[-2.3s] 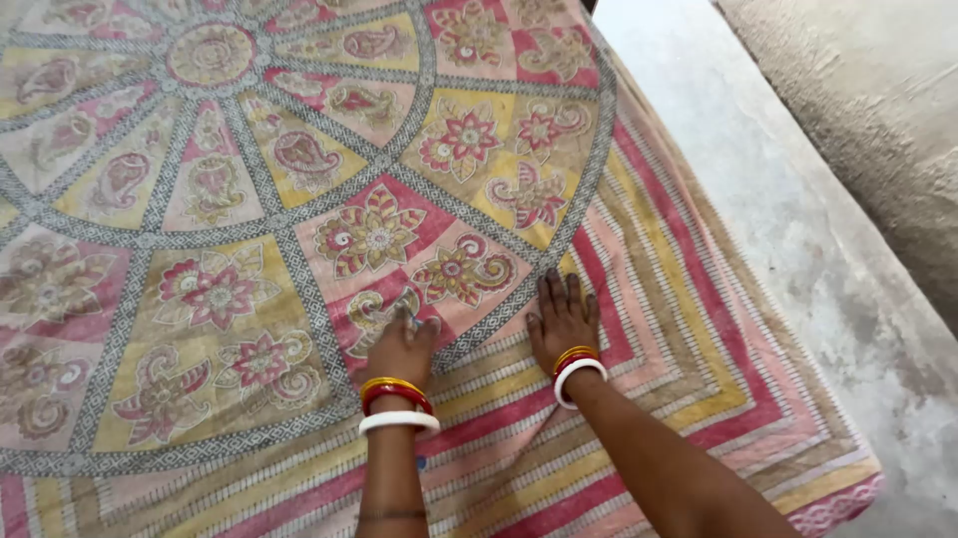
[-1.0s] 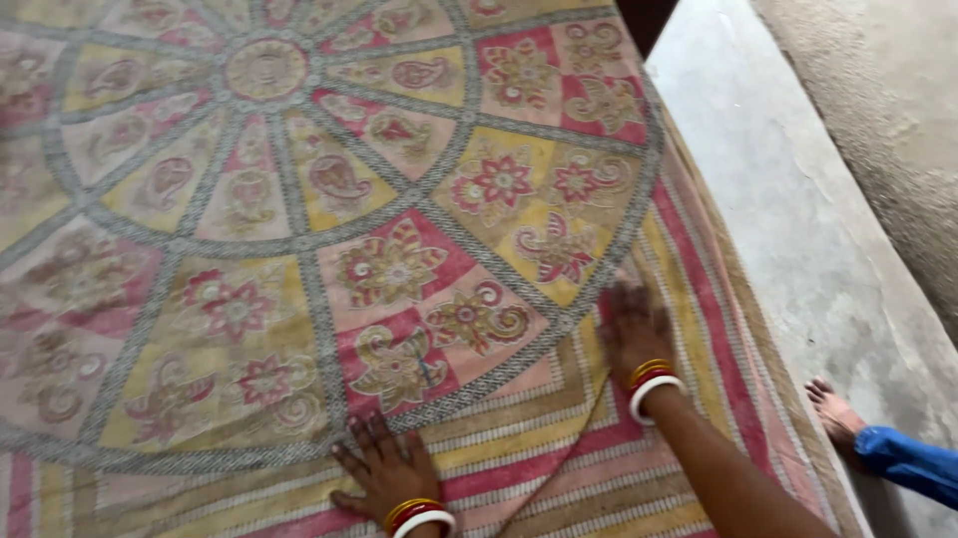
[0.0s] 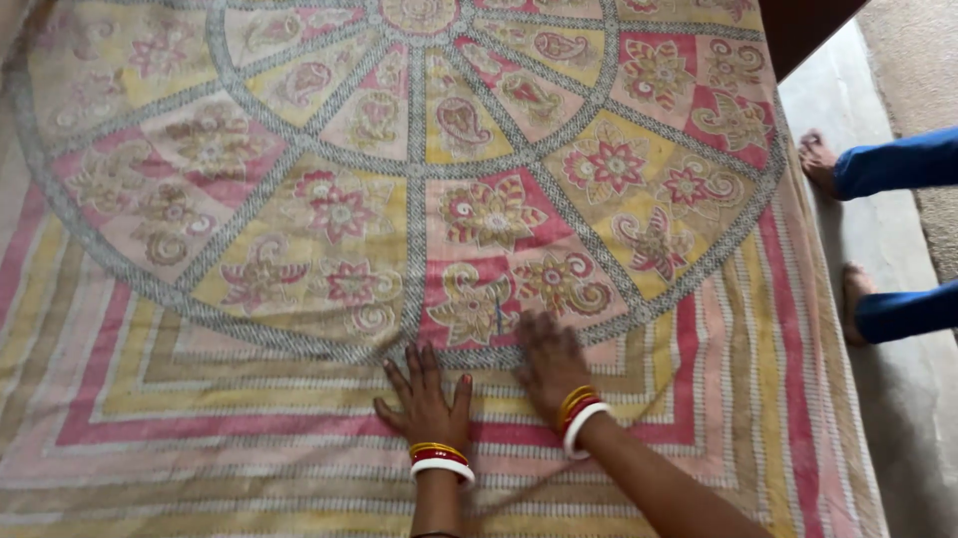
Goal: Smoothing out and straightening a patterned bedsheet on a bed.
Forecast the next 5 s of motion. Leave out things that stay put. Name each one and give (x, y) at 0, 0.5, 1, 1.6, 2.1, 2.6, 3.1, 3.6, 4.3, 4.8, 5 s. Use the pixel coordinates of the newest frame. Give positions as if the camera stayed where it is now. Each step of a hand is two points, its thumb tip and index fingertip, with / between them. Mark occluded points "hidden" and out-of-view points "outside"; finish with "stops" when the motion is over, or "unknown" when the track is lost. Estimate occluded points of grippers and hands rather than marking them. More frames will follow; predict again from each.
pink and yellow patterned bedsheet: (419, 12) (429, 30) (449, 83) (425, 54) (450, 40) (467, 11) outside (427, 11) (456, 33) (519, 1) (566, 13)
left hand: (469, 378)/(427, 345) (624, 505)/(581, 441) (607, 496)/(602, 498) (626, 466)/(599, 425) (622, 410)/(583, 367) (624, 407)/(579, 367) (627, 417)/(582, 377) (608, 436)/(564, 401) (611, 430)/(565, 389) (639, 424)/(580, 400) (658, 435)/(599, 414)
right hand: (518, 370)/(523, 318) (640, 359)/(659, 319) (619, 388)/(629, 340) (655, 385)/(656, 367) (732, 353)/(748, 310) (618, 334)/(626, 287) (682, 309)/(692, 270) (567, 381)/(555, 343) (673, 350)/(675, 308) (686, 370)/(695, 324) (682, 392)/(694, 343)

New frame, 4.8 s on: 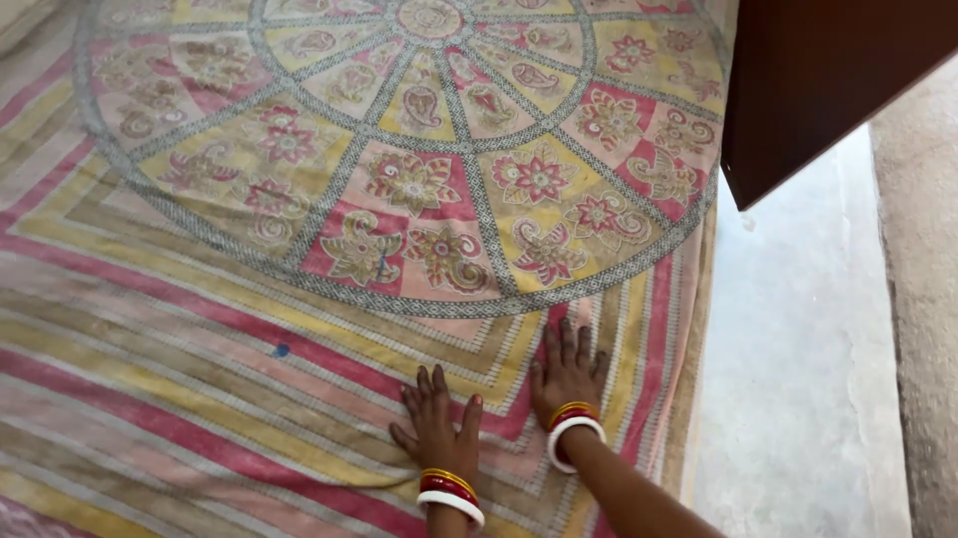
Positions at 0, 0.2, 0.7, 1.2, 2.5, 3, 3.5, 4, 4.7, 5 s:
pink and yellow patterned bedsheet: (430, 19) (460, 33) (501, 48) (510, 83) (614, 196) (557, 177) (549, 183) (549, 186) (576, 193) (577, 205)
left hand: (478, 398)/(435, 367) (490, 408)/(442, 378) (507, 431)/(459, 397) (492, 423)/(439, 390) (571, 436)/(519, 402) (460, 366)/(404, 351) (522, 411)/(462, 400) (517, 411)/(461, 398) (516, 437)/(450, 429) (485, 484)/(413, 493)
right hand: (535, 362)/(552, 323) (524, 378)/(548, 339) (534, 404)/(524, 354) (546, 313)/(525, 279) (542, 370)/(502, 348) (487, 362)/(453, 344) (508, 256)/(489, 235) (495, 294)/(474, 282) (463, 379)/(435, 359) (439, 475)/(404, 455)

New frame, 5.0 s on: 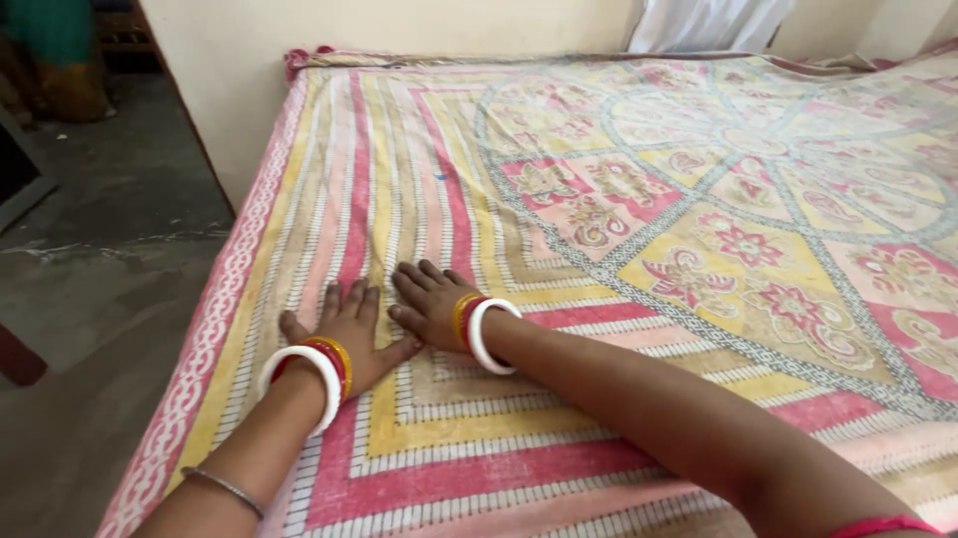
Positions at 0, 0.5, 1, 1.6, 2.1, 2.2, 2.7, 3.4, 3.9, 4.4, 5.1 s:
pink and yellow patterned bedsheet: (753, 142) (737, 132) (736, 121) (759, 129) (768, 129) (766, 127) (772, 136) (733, 128) (727, 126) (740, 134) (745, 141)
left hand: (417, 346)/(371, 287) (418, 349)/(364, 293) (450, 262)/(398, 248) (564, 299)/(522, 252) (459, 285)/(416, 242) (421, 281)/(373, 240) (388, 262)/(323, 240) (516, 231)/(490, 209) (499, 234)/(460, 209) (577, 259)/(560, 217) (598, 267)/(580, 232)
right hand: (402, 319)/(401, 286) (426, 278)/(441, 240) (519, 264)/(518, 233) (688, 250)/(685, 228) (483, 278)/(492, 242) (444, 285)/(453, 246) (494, 246)/(495, 222) (503, 251)/(496, 221) (683, 217)/(692, 204) (607, 245)/(599, 233) (636, 244)/(634, 220)

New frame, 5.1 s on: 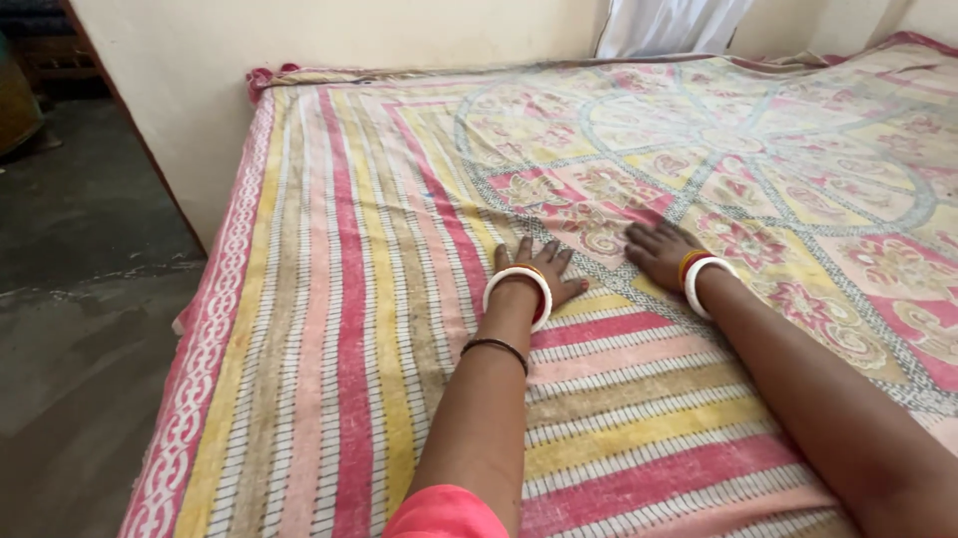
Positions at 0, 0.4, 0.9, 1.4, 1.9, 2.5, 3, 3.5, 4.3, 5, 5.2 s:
pink and yellow patterned bedsheet: (730, 142) (725, 142) (748, 141) (791, 133) (813, 129) (792, 129) (831, 126) (784, 123) (774, 127) (833, 132) (844, 138)
left hand: (587, 283)/(567, 247) (579, 289)/(560, 253) (570, 298)/(554, 258) (673, 260)/(645, 217) (802, 277)/(737, 242) (789, 293)/(717, 252) (764, 297)/(683, 247) (728, 300)/(647, 244) (704, 293)/(625, 241) (563, 339)/(485, 291) (537, 342)/(456, 309)
right hand: (627, 255)/(624, 230) (671, 268)/(674, 246) (655, 263)/(653, 238) (715, 243)/(696, 211) (701, 242)/(685, 217) (762, 233)/(738, 221) (681, 249)/(664, 222) (702, 214)/(689, 199) (684, 221)/(672, 204) (642, 256)/(622, 230) (646, 260)/(625, 236)

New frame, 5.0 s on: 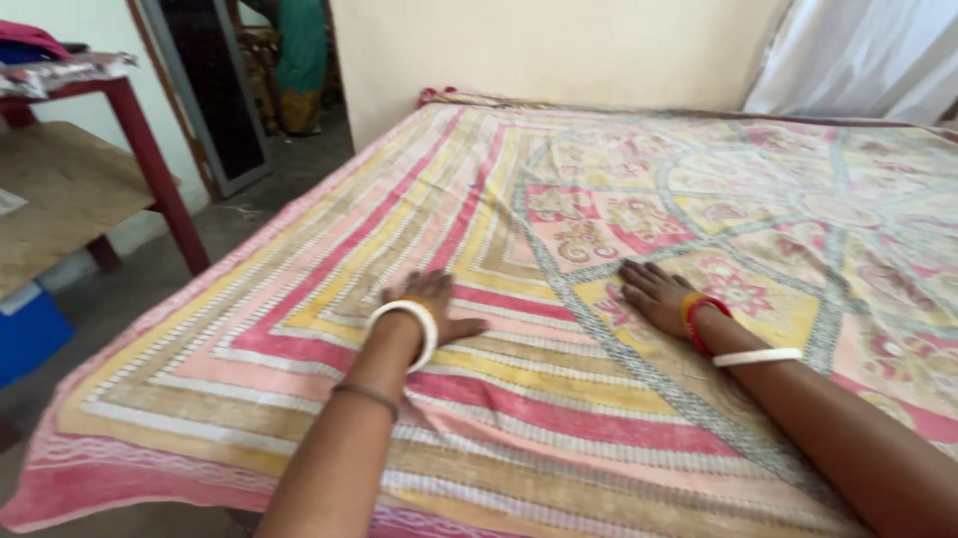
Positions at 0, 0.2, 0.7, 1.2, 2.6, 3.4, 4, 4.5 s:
pink and yellow patterned bedsheet: (838, 209) (849, 217) (843, 212) (823, 215) (911, 223) (921, 216) (880, 215) (897, 220)
left hand: (486, 328)/(447, 273) (459, 321)/(415, 277) (451, 321)/(432, 282) (431, 320)/(404, 278) (845, 389)/(811, 330) (856, 379)/(821, 324) (918, 403)/(886, 350) (924, 412)/(894, 359)
right hand: (625, 295)/(622, 268) (638, 304)/(630, 278) (448, 311)/(447, 281) (732, 319)/(723, 302) (909, 300)/(947, 283) (809, 321)/(817, 294) (929, 354)/outside outside

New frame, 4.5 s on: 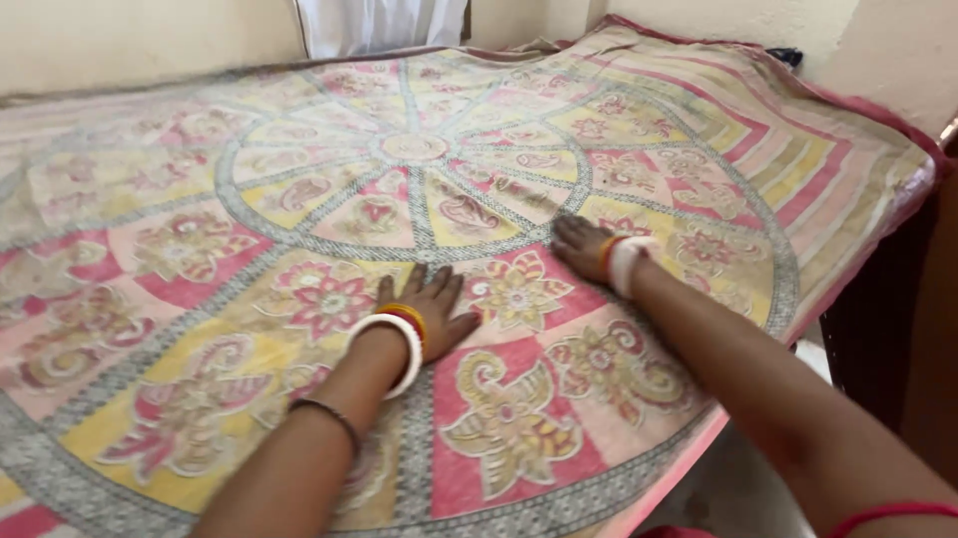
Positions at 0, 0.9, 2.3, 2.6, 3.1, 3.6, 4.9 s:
pink and yellow patterned bedsheet: (413, 146) (461, 123) (463, 123) (450, 128) (454, 128) (438, 134) (446, 105)
left hand: (478, 317)/(456, 274) (621, 209)/(580, 180) (531, 211)/(497, 192) (522, 213)/(497, 194) (526, 214)/(503, 196) (528, 213)/(504, 198) (611, 156)/(580, 136)
right hand: (554, 257)/(548, 236) (590, 200)/(579, 189) (536, 192)/(527, 161) (559, 197)/(544, 185) (535, 191)/(527, 170) (599, 162)/(595, 157) (573, 200)/(554, 161)

